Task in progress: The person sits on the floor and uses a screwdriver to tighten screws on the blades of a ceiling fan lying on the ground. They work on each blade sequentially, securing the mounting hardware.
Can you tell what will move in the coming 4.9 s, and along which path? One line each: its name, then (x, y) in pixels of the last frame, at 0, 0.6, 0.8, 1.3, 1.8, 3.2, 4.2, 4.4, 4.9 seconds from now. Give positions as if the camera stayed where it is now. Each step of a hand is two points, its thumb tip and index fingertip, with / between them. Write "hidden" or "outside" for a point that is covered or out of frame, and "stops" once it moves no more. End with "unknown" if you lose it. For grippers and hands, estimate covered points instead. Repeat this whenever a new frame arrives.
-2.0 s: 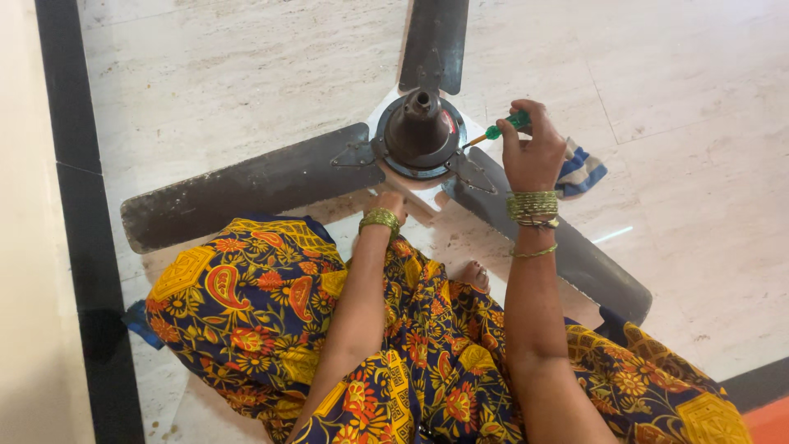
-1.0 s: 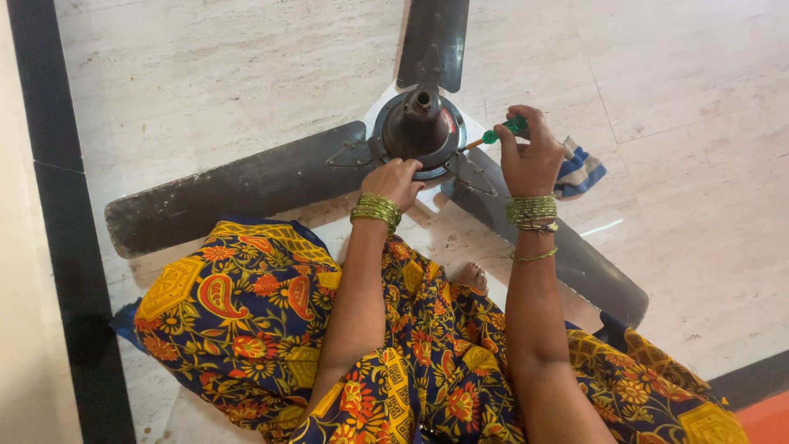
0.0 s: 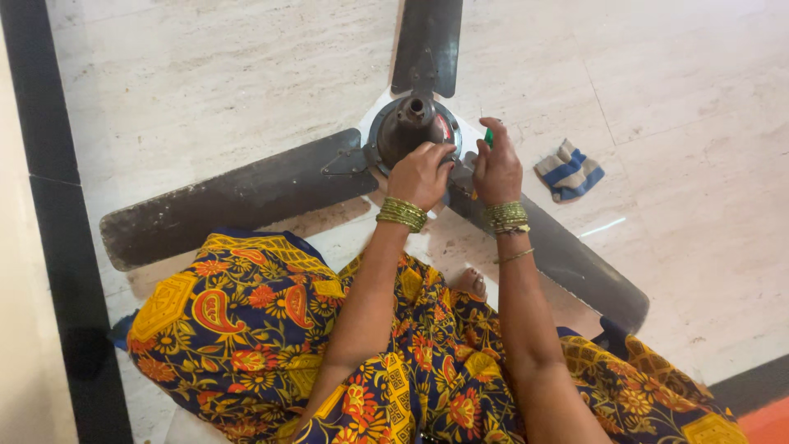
green-handled screwdriver: (488, 138) (478, 128) (479, 130) (481, 129) (480, 130) (482, 131) (472, 130) stops
left hand: (453, 161)/(453, 146) (438, 152)/(438, 137) (438, 153)/(437, 137) (438, 155)/(437, 139) (438, 157)/(436, 142) (485, 137)/(492, 115) (481, 136)/(482, 112) (482, 135)/(487, 113) (475, 135)/(480, 113)
right hand: (480, 137)/(488, 110) (486, 124)/(497, 102) (485, 125)/(497, 103) (487, 123)/(501, 102) (487, 124)/(500, 103) (476, 145)/(476, 124) (470, 142)/(470, 112) (469, 145)/(465, 105) (467, 145)/(469, 112)

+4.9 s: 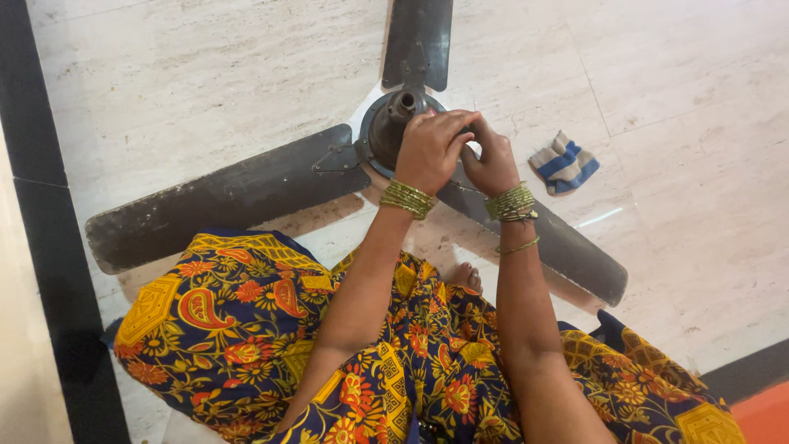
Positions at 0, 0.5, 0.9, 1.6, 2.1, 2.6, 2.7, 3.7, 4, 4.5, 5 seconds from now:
green-handled screwdriver: (469, 131) (487, 123) (493, 128) (492, 127) (486, 127) (479, 131) (480, 130) (473, 125) (464, 122) (465, 119) (461, 127)
left hand: (472, 135)/(476, 113) (476, 125)/(460, 86) (458, 121)/(447, 92) (453, 123)/(448, 96) (482, 137)/(497, 105) (498, 132)/(498, 118) (498, 134)/(498, 117) (477, 131)/(488, 110) (481, 126)/(474, 104) (480, 123)/(466, 107) (479, 131)/(476, 102)
right hand: (464, 145)/(465, 113) (470, 128)/(481, 120) (474, 126)/(495, 127) (472, 125)/(492, 127) (477, 141)/(478, 126) (468, 140)/(474, 122) (468, 145)/(474, 126) (467, 144)/(468, 121) (466, 140)/(470, 124) (466, 140)/(468, 123) (460, 147)/(460, 139)

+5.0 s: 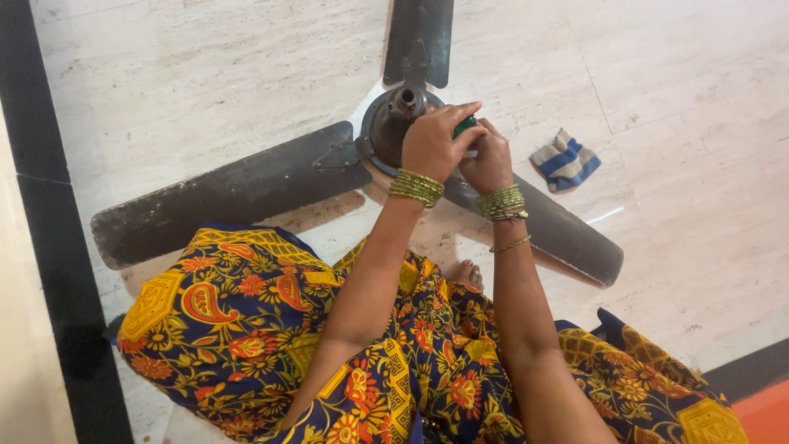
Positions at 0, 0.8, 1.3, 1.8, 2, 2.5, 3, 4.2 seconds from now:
green-handled screwdriver: (464, 127) (484, 124) (487, 127) (480, 116) (474, 118) (468, 119) (475, 123) (500, 126)
left hand: (482, 131)/(479, 102) (468, 120)/(461, 88) (473, 130)/(474, 91) (491, 118)/(493, 96) (498, 119)/(479, 101) (480, 126)/(481, 99) (492, 125)/(491, 105) (474, 115)/(474, 78)
right hand: (463, 147)/(462, 139) (465, 130)/(476, 121) (471, 132)/(475, 125) (465, 144)/(472, 130) (467, 142)/(471, 130) (464, 148)/(468, 124) (470, 145)/(473, 134) (479, 126)/(501, 121)

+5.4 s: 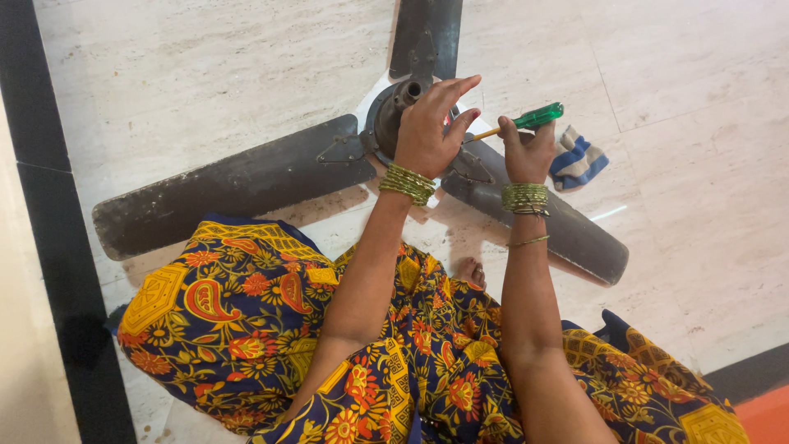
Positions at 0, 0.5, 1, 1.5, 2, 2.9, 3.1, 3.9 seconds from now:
green-handled screwdriver: (520, 122) (512, 121) (511, 120) (514, 123) (499, 115) (481, 117) (479, 117) hidden
left hand: (478, 112)/(477, 77) (477, 113)/(476, 77) (477, 114)/(476, 79) (477, 114)/(475, 77) (492, 119)/(498, 68) (499, 121)/(503, 95) (497, 122)/(496, 95) (481, 120)/(502, 89)
right hand: (503, 118)/(529, 114) (491, 118)/(516, 117) (490, 118)/(516, 116) (494, 119)/(521, 116) (478, 125)/(490, 116) (474, 138)/(478, 121) (475, 132)/(480, 116) (476, 134)/(483, 95)

